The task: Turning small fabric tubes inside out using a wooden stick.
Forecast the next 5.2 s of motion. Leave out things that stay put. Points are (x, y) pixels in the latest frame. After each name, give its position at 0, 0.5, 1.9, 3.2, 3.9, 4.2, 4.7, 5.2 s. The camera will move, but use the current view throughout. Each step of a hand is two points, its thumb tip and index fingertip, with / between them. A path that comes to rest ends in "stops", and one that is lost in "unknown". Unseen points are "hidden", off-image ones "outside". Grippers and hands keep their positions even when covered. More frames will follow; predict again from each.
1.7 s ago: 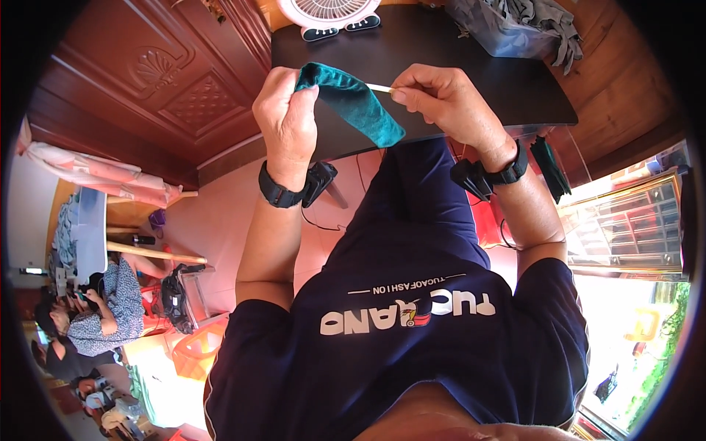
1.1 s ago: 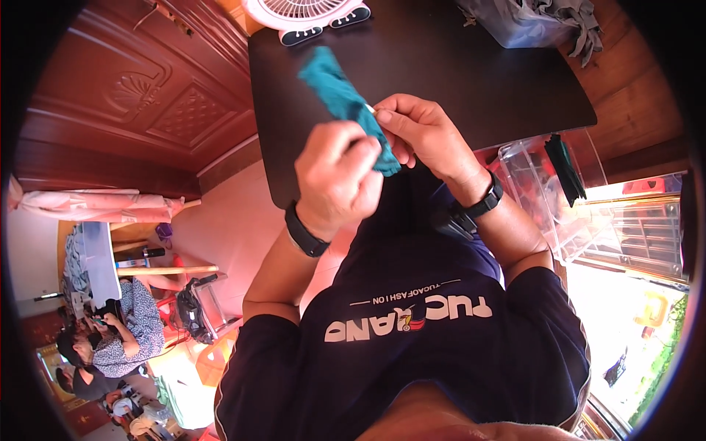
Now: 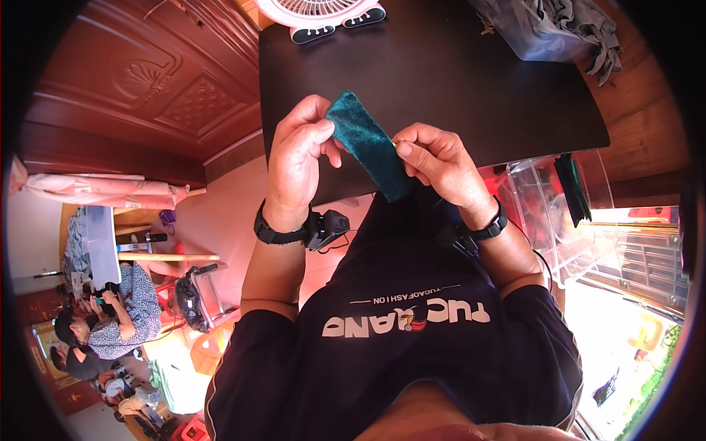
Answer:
teal velvet fabric tube: (371, 146) (372, 153) (380, 145) (381, 180) (378, 174) (377, 173) (380, 170) (387, 188)
thin wooden stick: (394, 143) (396, 155) (409, 151) (398, 185) (404, 173) (402, 175) (406, 159) (416, 191)
left hand: (319, 117)/(335, 119) (321, 133)/(333, 143) (356, 152)/(359, 152) (358, 156)/(351, 161) (354, 161)/(364, 158) (354, 160)/(362, 160) (348, 134)/(358, 148) (343, 160)/(365, 158)
right hand: (402, 144)/(393, 152) (403, 158)/(394, 162) (412, 158)/(412, 151) (403, 186)/(395, 180) (402, 184)/(405, 173) (398, 184)/(402, 175) (412, 166)/(406, 162) (410, 175)/(399, 185)

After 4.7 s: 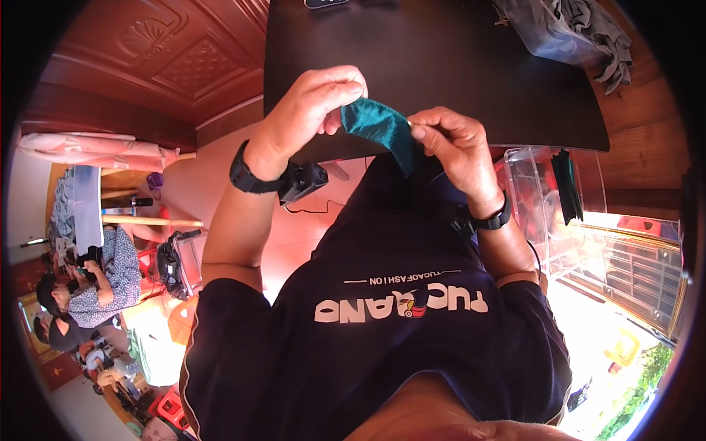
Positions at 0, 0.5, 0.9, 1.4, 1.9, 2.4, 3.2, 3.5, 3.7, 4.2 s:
teal velvet fabric tube: (385, 128) (391, 144) (371, 138) (382, 150) (388, 140) (378, 125) (399, 122) (394, 120) (395, 124) (388, 133)
thin wooden stick: (410, 123) (417, 156) (403, 156) (410, 183) (408, 148) (399, 139) (412, 136) (411, 136) (410, 138) (404, 141)
left hand: (356, 87)/(364, 105) (348, 112)/(372, 111) (345, 88)/(361, 88) (344, 109)/(357, 103) (334, 93)/(350, 89) (345, 99)/(382, 75) (391, 116)/(388, 127) (375, 102)/(375, 99) (384, 116)/(385, 119) (374, 120)/(376, 108)
right hand: (416, 131)/(409, 127) (413, 139)/(401, 148) (402, 137)/(391, 149) (399, 145)/(391, 160) (402, 141)/(392, 148) (406, 140)/(399, 143) (414, 136)/(407, 142) (414, 137)/(406, 141) (411, 140)/(407, 141) (409, 143)/(402, 144)

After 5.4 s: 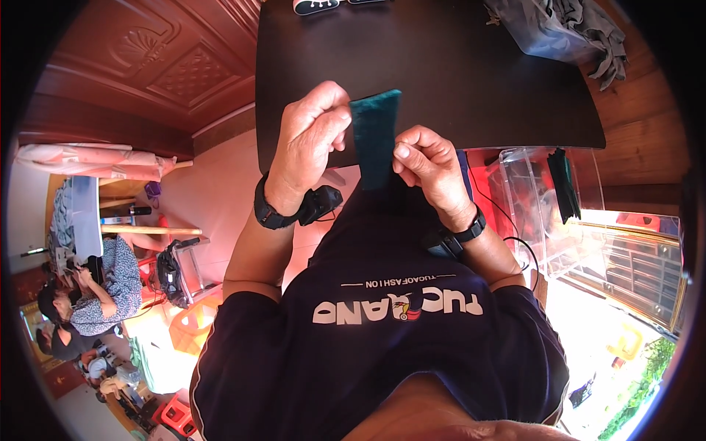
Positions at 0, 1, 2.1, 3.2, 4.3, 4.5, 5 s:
teal velvet fabric tube: (374, 139) (373, 138) (363, 87) (364, 82) (360, 81) (356, 84) (383, 86)
thin wooden stick: (395, 144) (392, 145) (477, 62) (473, 51) stops
left hand: (346, 110)/(349, 118) (346, 112)/(346, 112) (319, 70)/(319, 73) (318, 134)/(331, 99) (313, 138)/(318, 96) (320, 117)/(322, 94) (384, 85)/(386, 81)
right hand: (401, 145)/(397, 152) (396, 145)/(393, 156) (464, 56)/(463, 53) (404, 156)/(391, 135) (401, 83)/(423, 76) (396, 81)/(411, 74) (394, 86)/(407, 71)

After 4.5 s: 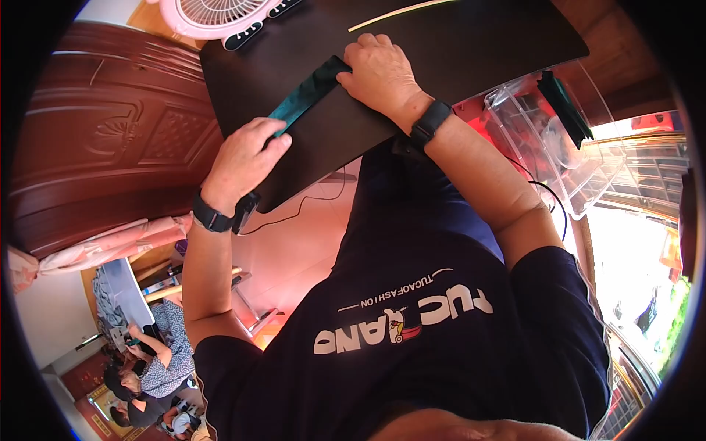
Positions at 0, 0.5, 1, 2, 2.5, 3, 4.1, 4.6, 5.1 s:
teal velvet fabric tube: (307, 94) (323, 90) (322, 125) (274, 107) (261, 114) (258, 108) (268, 105) (276, 105) (293, 96)
thin wooden stick: (406, 9) (406, 9) (406, 9) (405, 10) (408, 30) (405, 27) (370, 105) (373, 110) (338, 106)
left hand: (285, 141)/(281, 118) (324, 88)/(326, 83) (319, 108)/(309, 117) (251, 94)/(259, 76) (236, 99)/(249, 83) (237, 103)/(245, 83) (251, 103)/(257, 83) (259, 105)/(268, 82) (291, 106)/(286, 83)
right hand: (344, 73)/(356, 60) (331, 86)/(337, 65) (350, 62)/(340, 61) (372, 28)/(361, 9) (392, 24)/(389, 20) (396, 26)/(394, 18) (364, 106)/(355, 100) (358, 110)/(352, 103) (344, 112)/(338, 109)

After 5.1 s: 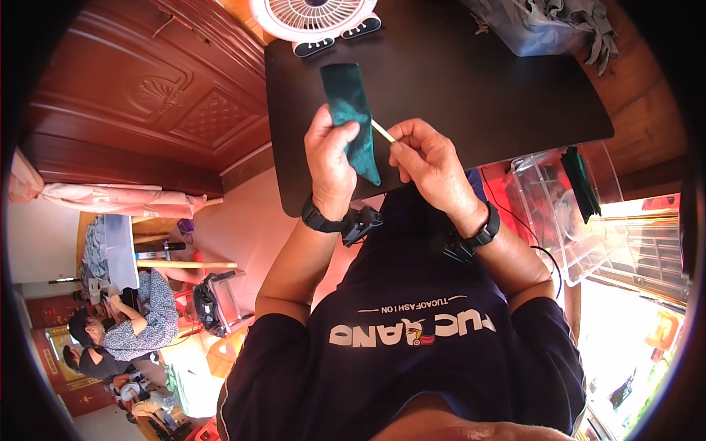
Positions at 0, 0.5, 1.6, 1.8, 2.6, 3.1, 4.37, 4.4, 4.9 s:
teal velvet fabric tube: (355, 119) (365, 137) (363, 130) (358, 139) (365, 150) (374, 161) (377, 172) (377, 172) (372, 163)
thin wooden stick: (393, 140) (395, 146) (392, 151) (389, 158) (396, 166) (401, 175) (405, 187) (406, 187) (397, 170)
left hand: (351, 127)/(353, 105) (346, 136)/(357, 114) (335, 123)/(356, 102) (325, 122)/(357, 113) (337, 127)/(345, 118) (340, 155)/(349, 155) (357, 148)/(369, 153) (357, 148)/(369, 153) (351, 154)/(366, 157)
right hand: (395, 146)/(390, 142) (396, 155)/(391, 143) (397, 149)/(395, 155) (394, 155)/(392, 161) (402, 158)/(400, 167) (407, 165)/(403, 174) (402, 168)/(399, 179) (403, 168)/(400, 180) (400, 169)/(399, 173)

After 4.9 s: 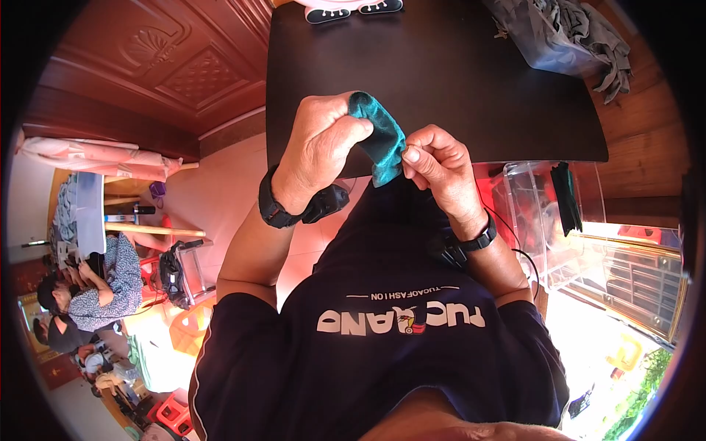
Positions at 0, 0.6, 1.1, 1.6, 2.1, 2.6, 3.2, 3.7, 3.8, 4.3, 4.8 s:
left hand: (363, 124)/(378, 131) (352, 113)/(380, 106) (349, 110)/(377, 104) (367, 121)/(387, 117) (361, 121)/(380, 123) (349, 120)/(378, 109) (349, 115)/(373, 106) (352, 116)/(378, 108) (360, 117)/(385, 109) (368, 130)/(387, 119) (362, 120)/(372, 90)
right hand: (408, 150)/(405, 154) (410, 150)/(412, 148) (410, 152)/(412, 150) (409, 154)/(403, 162) (402, 154)/(399, 157) (403, 152)/(404, 149) (400, 162)/(401, 157) (404, 156)/(405, 154) (405, 155)/(404, 155) (402, 160)/(401, 162) (404, 155)/(408, 155)

